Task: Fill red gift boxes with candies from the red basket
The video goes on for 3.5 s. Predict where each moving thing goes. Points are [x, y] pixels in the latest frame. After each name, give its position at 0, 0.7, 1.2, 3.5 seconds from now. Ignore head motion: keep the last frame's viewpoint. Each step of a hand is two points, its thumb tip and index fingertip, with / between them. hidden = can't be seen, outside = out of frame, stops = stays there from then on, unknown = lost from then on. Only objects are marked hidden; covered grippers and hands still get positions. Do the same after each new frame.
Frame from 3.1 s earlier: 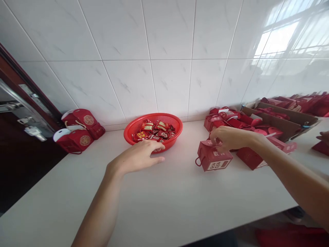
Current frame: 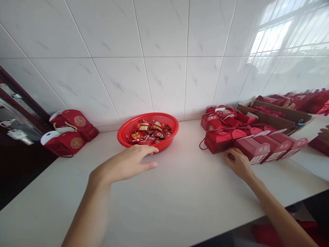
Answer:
red gift box with white interior and dark cords: [64, 143] [64, 143] [64, 143] [90, 163]
left hand: [157, 163]/[157, 151] [154, 162]/[155, 151] [154, 161]/[156, 151] [83, 149]/[76, 153]
right hand: [226, 156]/[223, 154] [205, 155]/[202, 146] [203, 159]/[206, 164] [170, 168]/[168, 168]

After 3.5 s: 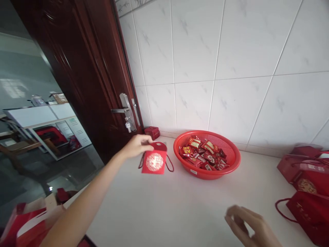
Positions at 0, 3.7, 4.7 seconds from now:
red gift box with white interior and dark cords: [155, 160] [186, 199] [222, 215]
red gift box with gold emblem and tan cord: [151, 132] hidden [150, 160]
right hand: [223, 210]/[220, 207] [200, 217]/[200, 187] [232, 200]/[239, 213]

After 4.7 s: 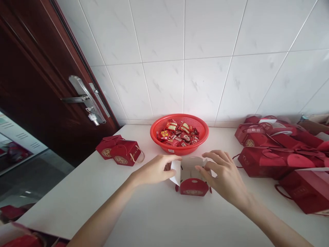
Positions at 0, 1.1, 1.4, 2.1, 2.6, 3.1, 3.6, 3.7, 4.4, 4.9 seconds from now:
red gift box with white interior and dark cords: [193, 178] [191, 183] [184, 183] [181, 175] stops
left hand: [173, 171]/[182, 160] [194, 194]/[186, 158] [188, 194]/[180, 156] [177, 142]/[178, 135] [177, 149]/[183, 143] unknown
right hand: [199, 165]/[204, 173] [198, 202]/[196, 160] [193, 200]/[190, 158] [201, 126]/[199, 127] [184, 129]/[183, 131] [184, 148]/[184, 144] [188, 136]/[184, 134] [189, 130]/[187, 126] [187, 130]/[188, 127] [186, 129]/[184, 126]

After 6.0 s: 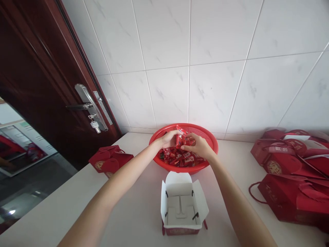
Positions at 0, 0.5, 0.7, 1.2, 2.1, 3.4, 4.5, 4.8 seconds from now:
red candy with black and white mark: [189, 140] [193, 135] [190, 134] [188, 136] [188, 138] [187, 139] [196, 133] [196, 133]
red candy packet with colorful print: [180, 136] [177, 138] [186, 140] stops
left hand: [186, 134]/[184, 139] [180, 137]/[180, 135] [179, 131]/[180, 129] [189, 135]/[181, 141] [188, 134]/[183, 140] [185, 132]/[186, 134] [174, 156]/[178, 155] [180, 164]/[183, 160]
right hand: [182, 147]/[184, 139] [195, 138]/[190, 135] [193, 138]/[191, 133] [188, 137]/[187, 137] [186, 142]/[188, 136] [186, 141]/[187, 141] [193, 138]/[195, 135] [192, 139]/[195, 135]

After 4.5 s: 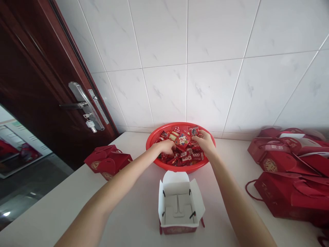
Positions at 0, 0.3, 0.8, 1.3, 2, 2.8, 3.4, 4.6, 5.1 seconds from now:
red candy with white emblem: hidden hidden hidden hidden hidden hidden [179, 145] [180, 134] [182, 134]
left hand: [172, 155]/[176, 154] [178, 163]/[181, 159] [181, 170]/[181, 166] [182, 170]/[183, 167] [179, 170]/[182, 165] [179, 168]/[182, 164] [180, 155]/[185, 153] [183, 143]/[185, 131] [182, 143]/[185, 131]

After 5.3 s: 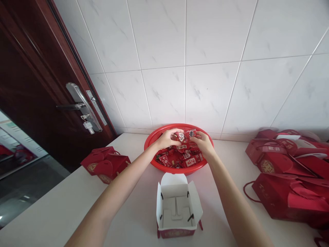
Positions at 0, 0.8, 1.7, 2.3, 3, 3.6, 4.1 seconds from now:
left hand: [181, 145]/[184, 133] [181, 140]/[183, 127] [184, 140]/[182, 136] [184, 140]/[181, 140] [162, 157]/[167, 149] [169, 141]/[173, 142] [169, 147]/[169, 151]

